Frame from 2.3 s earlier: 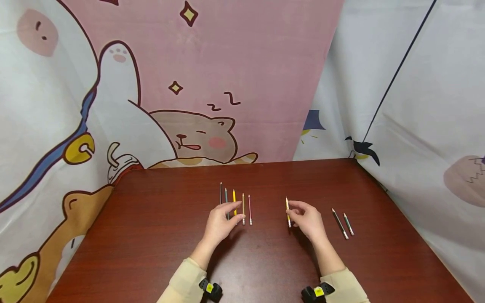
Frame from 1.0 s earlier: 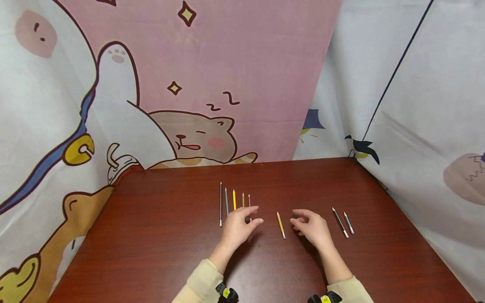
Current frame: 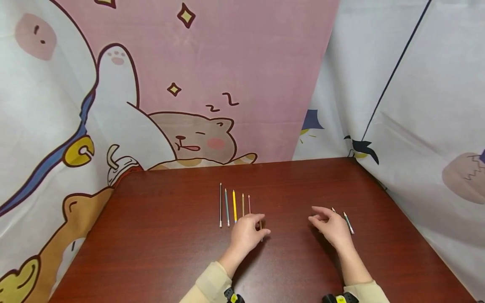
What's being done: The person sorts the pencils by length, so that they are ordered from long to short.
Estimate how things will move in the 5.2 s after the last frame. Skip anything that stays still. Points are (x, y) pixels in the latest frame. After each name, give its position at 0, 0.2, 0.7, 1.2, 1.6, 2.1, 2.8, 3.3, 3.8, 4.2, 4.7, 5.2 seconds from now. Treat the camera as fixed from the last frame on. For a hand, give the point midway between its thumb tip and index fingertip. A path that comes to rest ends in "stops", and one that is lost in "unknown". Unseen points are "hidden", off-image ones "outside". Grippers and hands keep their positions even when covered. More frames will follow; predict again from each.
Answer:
short yellow pencil: (261, 227) (261, 227) (266, 227) (267, 227) (268, 228) (269, 228) (270, 227) (270, 227) (269, 225) (265, 224) (253, 218) (241, 213)
short black pencil: (334, 210) (334, 210) (334, 210) (334, 210) (339, 221) (338, 221) (333, 220) (331, 219) (322, 217) (308, 217) (289, 217) (273, 215)
left hand: (272, 224) (271, 226) (273, 229) (277, 228) (278, 230) (277, 228) (275, 228) (275, 229) (273, 228) (269, 226) (257, 220) (246, 214)
right hand: (318, 214) (323, 213) (333, 213) (342, 214) (346, 216) (344, 218) (341, 219) (338, 218) (328, 214) (313, 213) (294, 212) (278, 211)

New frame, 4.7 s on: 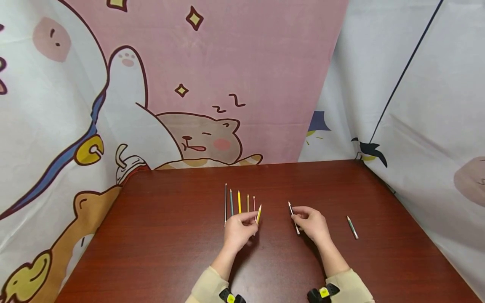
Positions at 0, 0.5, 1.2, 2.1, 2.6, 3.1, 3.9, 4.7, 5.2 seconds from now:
short yellow pencil: (258, 219) (246, 214) (243, 213) (242, 213) (244, 213) (247, 213) (257, 212) (271, 209) (276, 209)
short black pencil: (294, 218) (278, 216) (268, 212) (265, 212) (264, 212) (263, 212) (262, 205) stops
left hand: (262, 221) (251, 215) (247, 214) (246, 213) (248, 214) (251, 215) (261, 213) (275, 209) (281, 209)
right hand: (299, 214) (283, 212) (273, 208) (269, 208) (268, 207) (267, 207) (274, 208) (297, 204) (302, 203)

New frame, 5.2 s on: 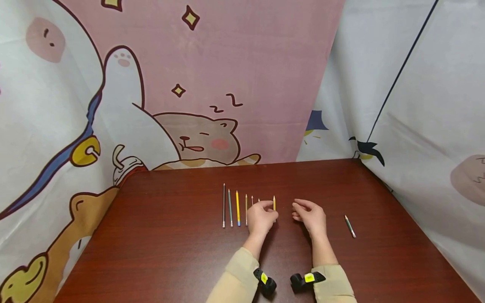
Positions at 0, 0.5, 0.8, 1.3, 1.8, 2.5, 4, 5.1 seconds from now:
short yellow pencil: (274, 209) (282, 211) (283, 215) (281, 214) (282, 215) (281, 212) (268, 210) (267, 211)
left hand: (279, 209) (287, 213) (287, 214) (287, 216) (291, 214) (292, 224) (278, 219) (277, 219)
right hand: (301, 203) (307, 202) (307, 202) (305, 203) (306, 203) (312, 202) (347, 209) (356, 216)

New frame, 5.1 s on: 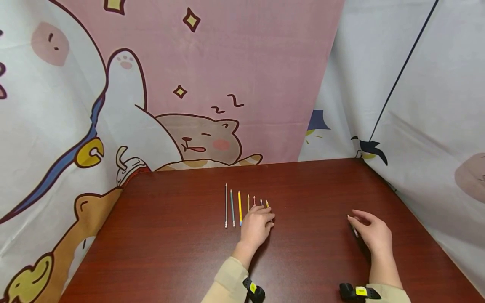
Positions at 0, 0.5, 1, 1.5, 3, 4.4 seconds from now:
short green pencil: (352, 226) (353, 225) (353, 225) (353, 225) (332, 220) (288, 214)
left hand: (279, 219) (279, 220) (278, 220) (277, 221) (272, 221) (247, 215)
right hand: (359, 215) (360, 219) (359, 220) (359, 221) (338, 219) (292, 211)

